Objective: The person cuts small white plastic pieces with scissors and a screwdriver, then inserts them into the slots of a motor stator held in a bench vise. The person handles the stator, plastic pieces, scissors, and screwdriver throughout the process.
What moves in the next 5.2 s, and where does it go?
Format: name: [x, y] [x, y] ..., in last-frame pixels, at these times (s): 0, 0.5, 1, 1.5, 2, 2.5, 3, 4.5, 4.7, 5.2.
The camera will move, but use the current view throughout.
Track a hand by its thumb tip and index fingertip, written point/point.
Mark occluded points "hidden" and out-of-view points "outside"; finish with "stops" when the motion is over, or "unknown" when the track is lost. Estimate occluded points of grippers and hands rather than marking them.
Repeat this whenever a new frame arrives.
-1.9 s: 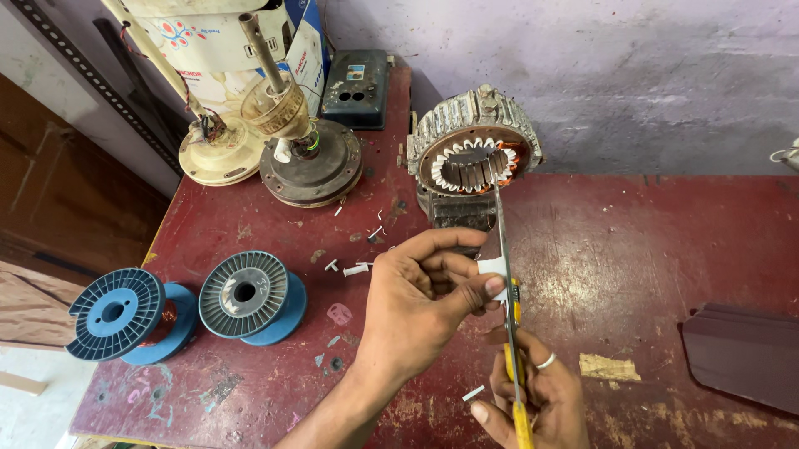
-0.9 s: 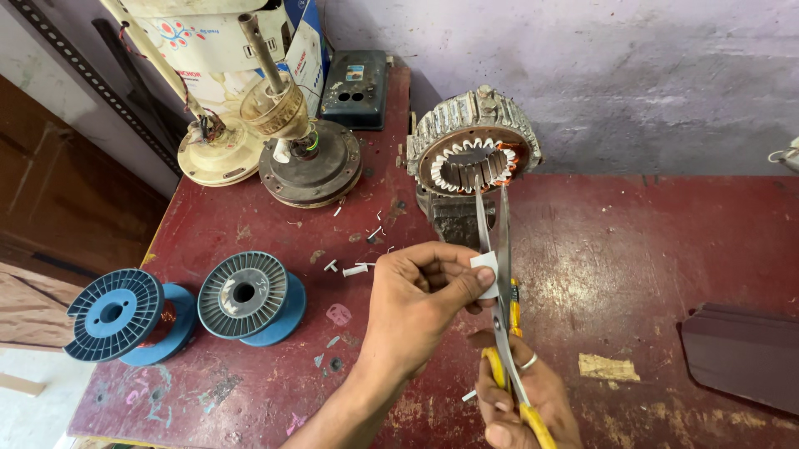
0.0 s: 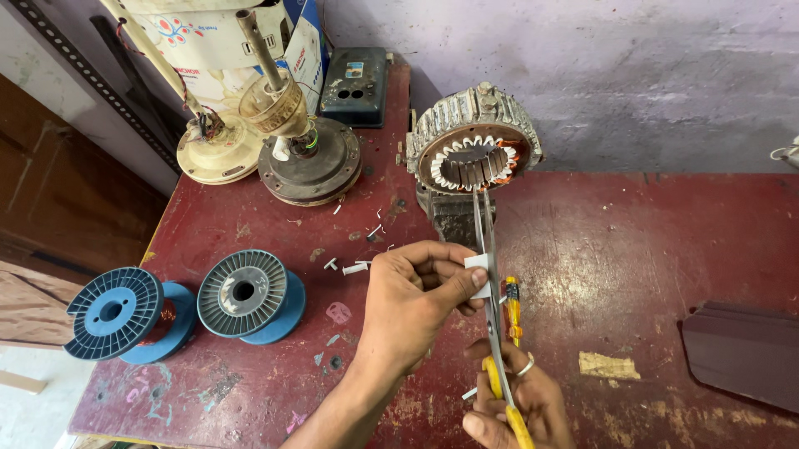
yellow-handled scissors: [493, 327] [495, 328] [493, 327] [568, 300] [585, 298] [576, 296] [576, 296] [576, 296] [575, 301] [572, 303]
small white plastic piece: [478, 273] [482, 279] [486, 284] [470, 276] [459, 268] [480, 284] [485, 291] [478, 290] [458, 275] [454, 244]
left hand: [480, 274]/[480, 258] [482, 281]/[473, 250] [485, 288]/[480, 256] [462, 268]/[464, 258] [452, 264]/[449, 241] [480, 292]/[477, 273] [481, 302]/[487, 275] [478, 303]/[480, 294] [456, 281]/[458, 278] [454, 252]/[453, 236]
right hand: [468, 413]/[475, 354] [468, 409]/[474, 353] [461, 406]/[467, 349] [522, 346]/[543, 316] [570, 349]/[598, 322] [493, 315]/[498, 280] [494, 307]/[496, 286] [492, 294]/[489, 274] [544, 302]/[557, 281] [577, 335]/[594, 313]

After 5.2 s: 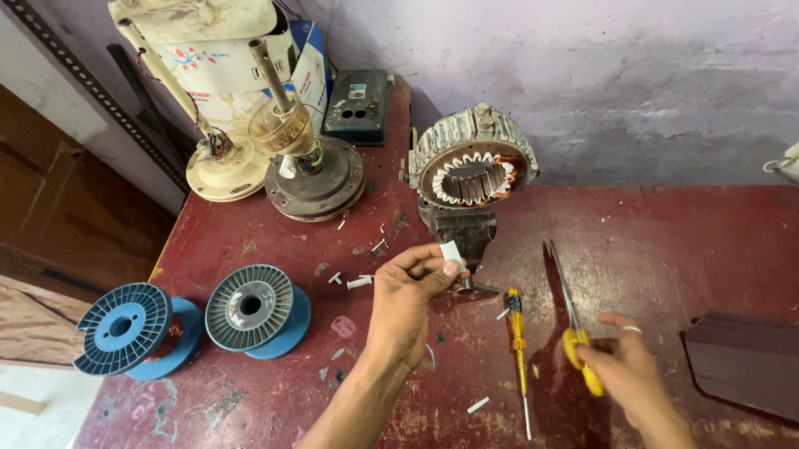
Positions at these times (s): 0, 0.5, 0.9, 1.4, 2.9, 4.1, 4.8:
yellow-handled scissors: [572, 314] [508, 328] [483, 324] [485, 326] [478, 328] [476, 328] [539, 289]
small white plastic piece: [453, 257] [447, 253] [457, 263] [462, 265] [462, 282] [456, 286] [448, 290]
left hand: [454, 265]/[452, 249] [446, 257]/[447, 251] [458, 271]/[461, 268] [465, 274]/[465, 274] [460, 282]/[465, 280] [456, 278]/[461, 282] [440, 287]/[445, 294]
right hand: [579, 346]/[594, 324] [488, 424]/[496, 343] [464, 408]/[488, 332] [464, 402]/[478, 348] [459, 407]/[474, 357] [459, 403]/[470, 358] [512, 339]/[559, 293]

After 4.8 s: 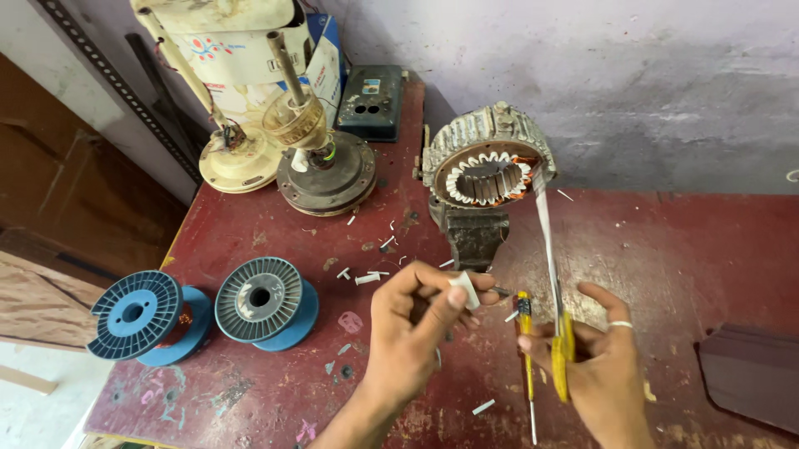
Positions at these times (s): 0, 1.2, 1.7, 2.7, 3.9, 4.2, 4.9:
yellow-handled scissors: [557, 293] [617, 333] stops
small white plastic piece: [464, 291] [487, 284] [481, 285] [477, 283] hidden hidden hidden
left hand: [456, 288]/[460, 295] [475, 282]/[478, 269] [480, 289]/[480, 272] [469, 277]/[475, 270] [469, 314]/[476, 308] [483, 308]/[477, 315] [480, 303]/[477, 301]
right hand: [525, 342]/[574, 297] [508, 317]/[517, 285] [511, 302]/[496, 282] [483, 289]/[476, 290] [489, 314]/[484, 310] [494, 300]/[490, 300] [492, 298]/[487, 301]

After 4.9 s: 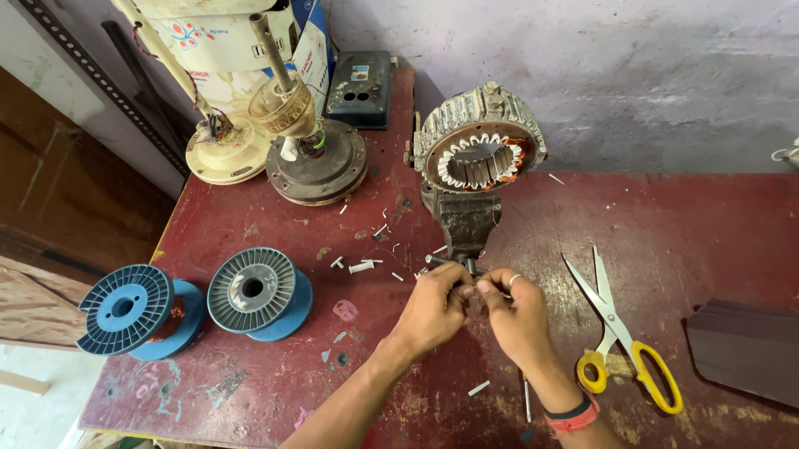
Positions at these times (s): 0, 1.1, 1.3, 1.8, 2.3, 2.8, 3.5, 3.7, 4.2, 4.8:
left hand: [468, 290]/[466, 288] [421, 283]/[413, 288] stops
right hand: [480, 285]/[476, 288] [486, 205]/[494, 205] [486, 204]/[493, 203] [487, 202]/[494, 202] [487, 203]/[494, 203] [483, 201]/[487, 194] [480, 202]/[485, 195] [481, 202]/[485, 195] [482, 198]/[486, 198] [481, 195]/[487, 191]

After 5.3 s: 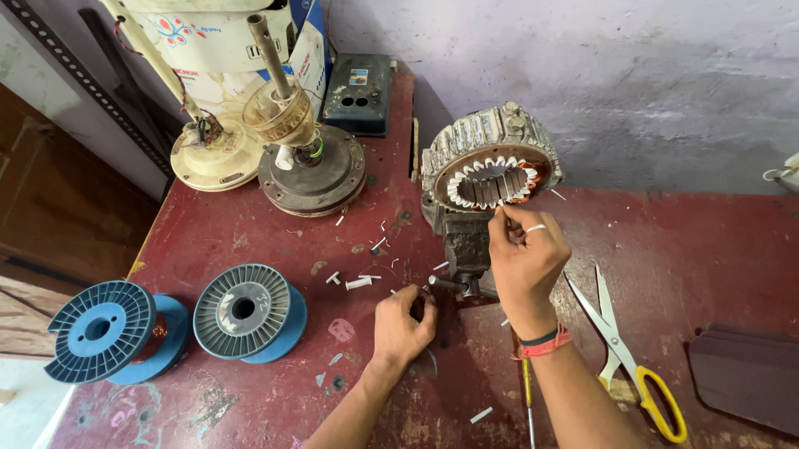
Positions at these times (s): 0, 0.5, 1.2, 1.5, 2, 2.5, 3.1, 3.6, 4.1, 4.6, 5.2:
small white plastic piece: [358, 283] [358, 283] [358, 283] [358, 283] [358, 283] [358, 283] [358, 283] [358, 283] [358, 283] [375, 307] [427, 316]
left hand: [430, 299]/[420, 302] [428, 299]/[421, 301] [428, 299]/[421, 301] [429, 299]/[421, 300] [430, 298]/[421, 301] [429, 298]/[421, 302] [428, 297]/[421, 300] [428, 299]/[423, 298] [370, 306]/[362, 296] [378, 305]/[375, 291] [461, 331]/[474, 309]
right hand: [498, 212]/[506, 210] [500, 209]/[506, 210] [498, 207]/[505, 203] [502, 219]/[509, 207] [507, 211]/[516, 208] [503, 206]/[525, 211] [499, 205]/[510, 158] [497, 205]/[505, 166] [561, 323]/[564, 288] [554, 355]/[551, 327] [471, 337]/[467, 328]

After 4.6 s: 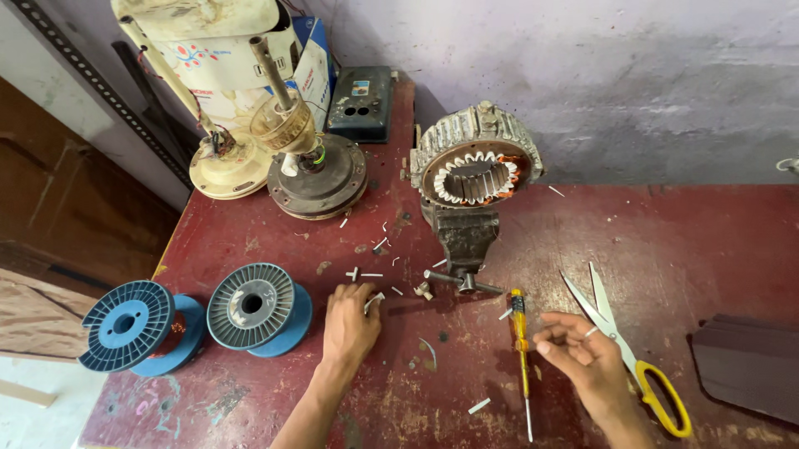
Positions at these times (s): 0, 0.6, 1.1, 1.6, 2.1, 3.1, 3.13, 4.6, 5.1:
small white plastic piece: [373, 302] [419, 308] [469, 316] [473, 294] [472, 292] hidden hidden [461, 248] [462, 245]
left hand: [376, 300]/[373, 287] [445, 320]/[456, 298] [475, 322]/[472, 317] [475, 289]/[477, 291] [469, 289]/[474, 285] [475, 300]/[488, 297] [478, 300]/[490, 296] [455, 252]/[459, 253] [453, 253]/[454, 258]
right hand: [544, 347]/[543, 320] [458, 326]/[455, 319] [482, 319]/[474, 311] [482, 315]/[475, 305] [480, 312]/[477, 296] [491, 315]/[491, 310] [490, 313]/[491, 309] [600, 412]/[643, 366] [602, 388]/[634, 355]

